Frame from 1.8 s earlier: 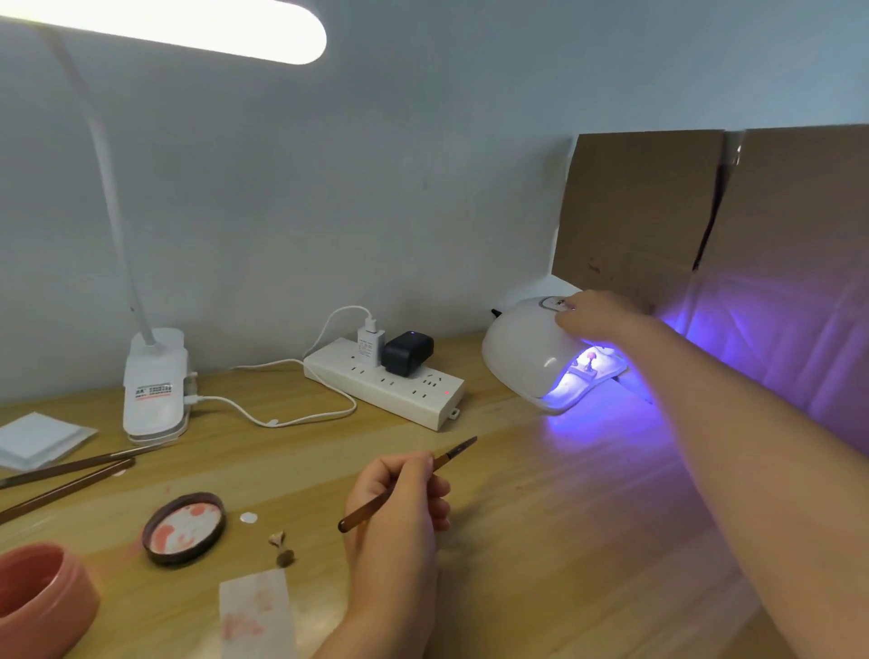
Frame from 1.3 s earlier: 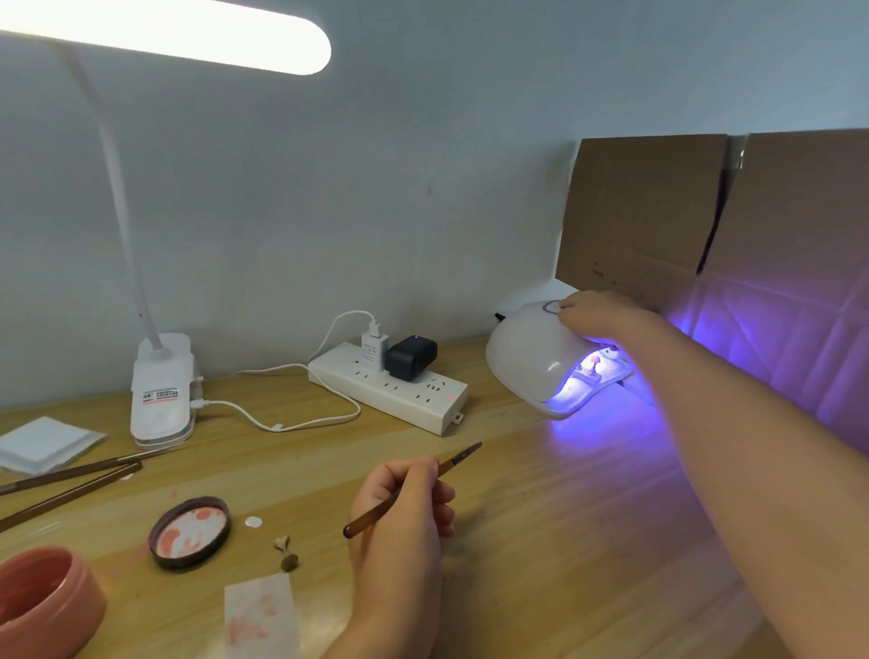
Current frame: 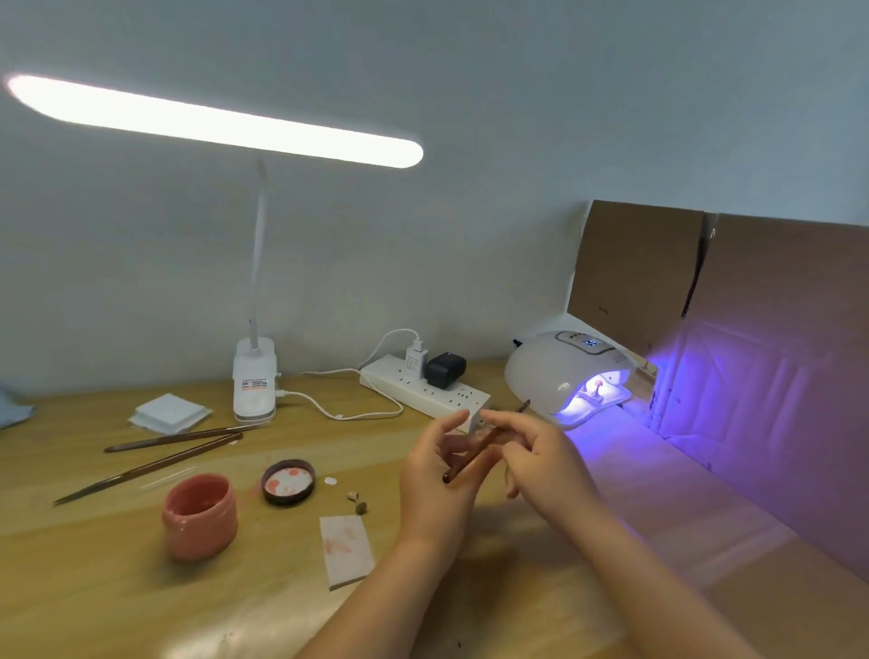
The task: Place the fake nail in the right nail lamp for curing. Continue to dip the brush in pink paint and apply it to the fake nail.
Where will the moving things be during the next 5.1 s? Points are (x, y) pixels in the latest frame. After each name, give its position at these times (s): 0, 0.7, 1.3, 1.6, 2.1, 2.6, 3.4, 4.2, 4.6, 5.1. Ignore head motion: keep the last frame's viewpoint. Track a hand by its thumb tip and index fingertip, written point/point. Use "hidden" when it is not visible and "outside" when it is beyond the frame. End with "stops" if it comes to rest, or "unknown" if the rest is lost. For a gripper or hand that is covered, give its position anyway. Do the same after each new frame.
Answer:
brown-handled nail brush: (486, 442) outside outside outside outside outside (129, 577) outside (11, 588) (1, 583)
wooden nail holder with metal pegs: hidden hidden outside outside outside outside outside outside (123, 647) (177, 614)
fake nail on a metal peg: hidden hidden hidden hidden hidden hidden outside (35, 630) (90, 609) (144, 594)
left hand: (495, 450)/(478, 415) outside outside outside outside outside outside/(28, 626) outside/(11, 555) (62, 600)/(77, 542) (47, 571)/(66, 530)
right hand: (511, 449)/(477, 412) outside outside outside outside outside (180, 602)/(124, 521) (223, 592)/(213, 508) (246, 573)/(249, 493) (114, 606)/(155, 588)

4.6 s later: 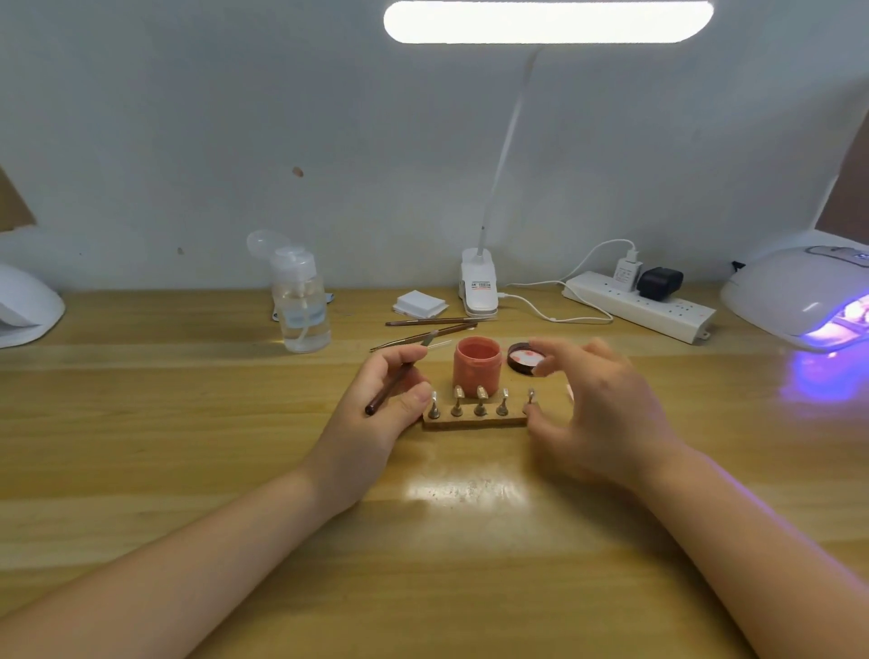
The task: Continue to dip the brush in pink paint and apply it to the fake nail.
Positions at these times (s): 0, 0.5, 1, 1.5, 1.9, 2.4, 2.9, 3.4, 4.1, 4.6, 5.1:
brown-handled nail brush: (401, 374) (397, 369) (456, 292) (442, 290) (394, 302) (403, 405) (405, 430) (412, 419) (419, 418) (419, 418) (412, 438)
wooden nail holder with metal pegs: (481, 417) (498, 412) (497, 416) (496, 409) stops
fake nail on a metal peg: (434, 402) (457, 406) (463, 410) (473, 406) (497, 398) (495, 368) (491, 371) stops
left hand: (430, 387)/(430, 355) (422, 366)/(423, 345) (462, 294)/(466, 306) (443, 290)/(448, 298) (400, 298)/(414, 306) (427, 392)/(444, 370) (430, 409)/(450, 399) (440, 405)/(456, 387) (442, 404)/(468, 389) (443, 406)/(461, 386) (433, 419)/(457, 407)
right hand: (526, 406)/(524, 348) (448, 404)/(457, 407) (459, 408)/(466, 423) (476, 418)/(479, 423) (499, 402)/(502, 411) (494, 381)/(491, 368) (493, 384)/(483, 370) (492, 384)/(484, 370) stops

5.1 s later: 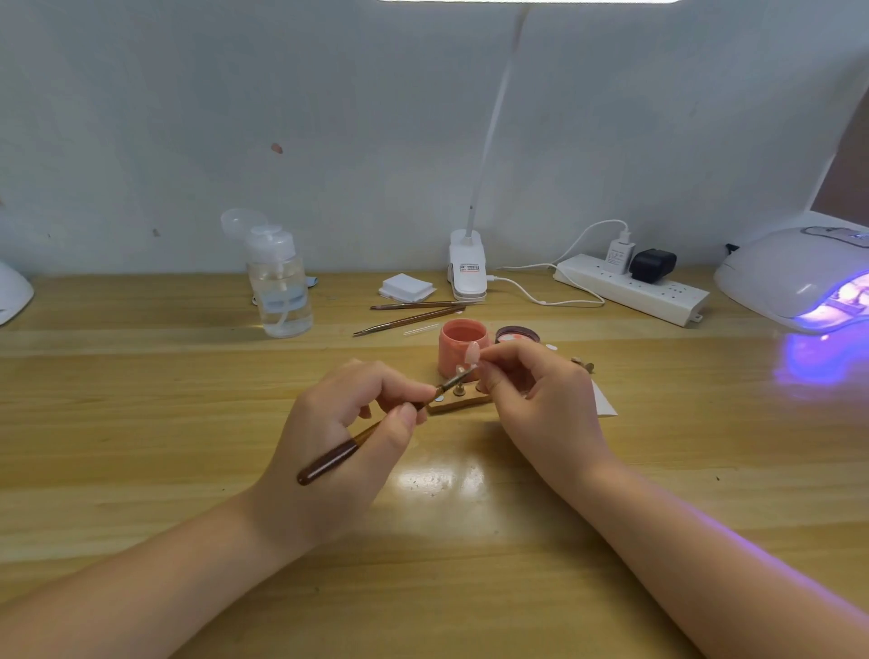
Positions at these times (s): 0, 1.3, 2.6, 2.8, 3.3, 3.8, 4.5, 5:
brown-handled nail brush: (388, 423) (389, 416) (372, 409) (388, 300) (454, 289) (364, 301) (392, 414) (398, 396)
left hand: (410, 402)/(437, 390) (411, 398)/(438, 388) (405, 385)/(432, 391) (405, 286)/(433, 305) (457, 284)/(468, 303) (372, 299)/(391, 306) (419, 393)/(441, 385) (421, 382)/(448, 365)

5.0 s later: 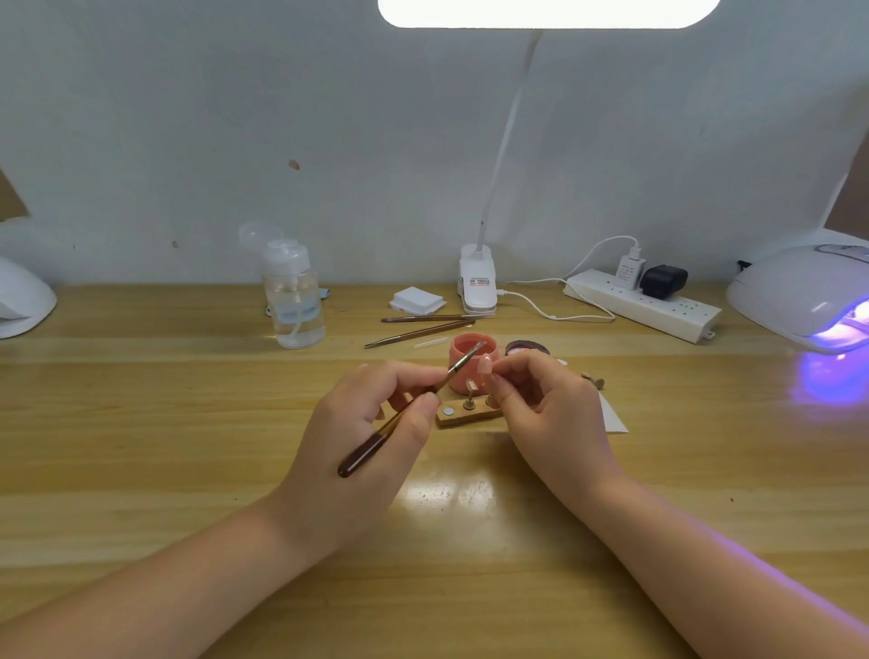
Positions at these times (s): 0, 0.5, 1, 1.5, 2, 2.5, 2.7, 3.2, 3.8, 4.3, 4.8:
brown-handled nail brush: (410, 409) (393, 419) (393, 424) (464, 301) (393, 300) (373, 316) (388, 336) (412, 424) (409, 409) (395, 411) (412, 320)
left hand: (434, 396)/(459, 380) (417, 401)/(444, 393) (426, 405)/(448, 403) (470, 293)/(477, 312) (396, 300)/(412, 311) (382, 314)/(399, 316) (402, 324)/(420, 313) (441, 407)/(464, 398) (438, 396)/(455, 382) (421, 396)/(446, 385) (431, 307)/(446, 325)

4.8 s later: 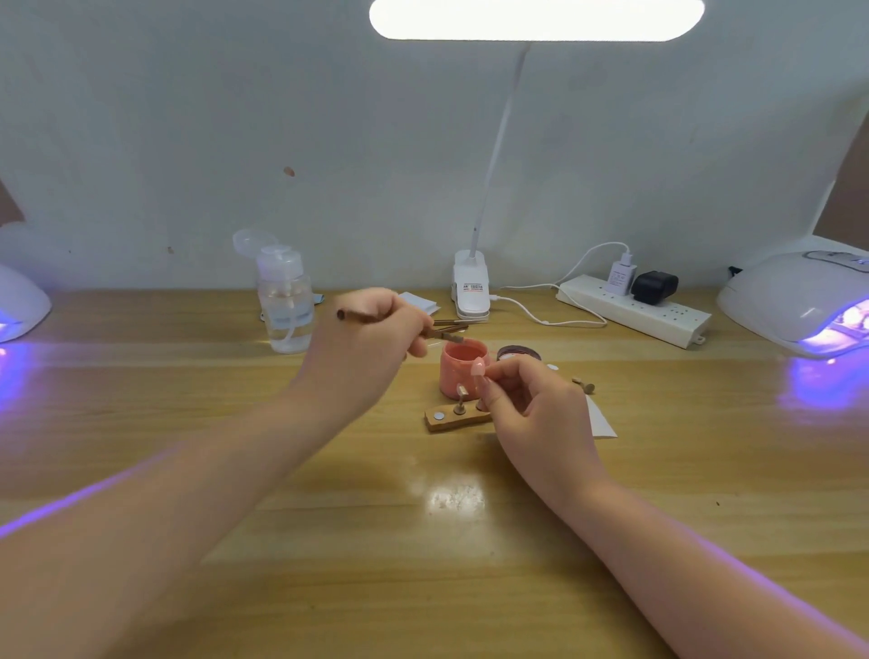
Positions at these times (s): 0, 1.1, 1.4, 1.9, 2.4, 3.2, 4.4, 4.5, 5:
brown-handled nail brush: (402, 326) (371, 328) (353, 339) (399, 421) (382, 430) (385, 406) (397, 414) (392, 431) (396, 436)
left hand: (420, 313)/(435, 331) (378, 330)/(395, 334) (364, 330)/(376, 331) (422, 408)/(442, 394) (408, 411)/(431, 403) (405, 392)/(424, 382) (421, 405)/(441, 390) (421, 414)/(439, 404) (423, 420)/(448, 417)

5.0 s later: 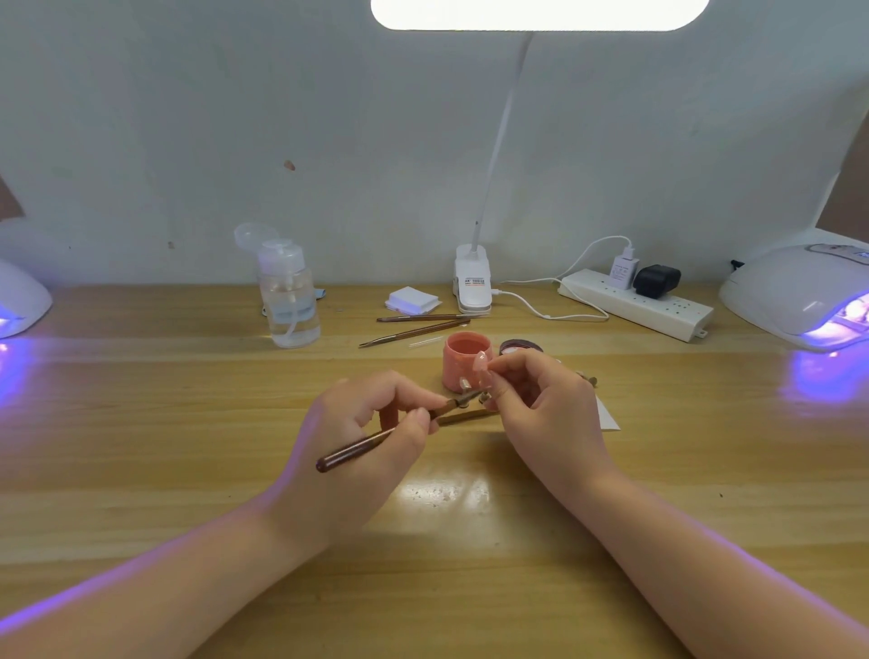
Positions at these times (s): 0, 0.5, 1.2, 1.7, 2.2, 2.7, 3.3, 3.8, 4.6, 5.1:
brown-handled nail brush: (401, 428) (438, 307) (381, 318) (350, 328) (409, 403) (394, 418) (390, 416) (396, 420) (396, 403) (392, 402)
left hand: (428, 412)/(453, 409) (446, 304)/(452, 326) (387, 318)/(403, 323) (359, 319)/(376, 323) (434, 392)/(458, 381) (422, 398)/(445, 393) (416, 395)/(439, 391) (421, 398)/(447, 392) (420, 388)/(441, 379) (412, 387)/(439, 382)

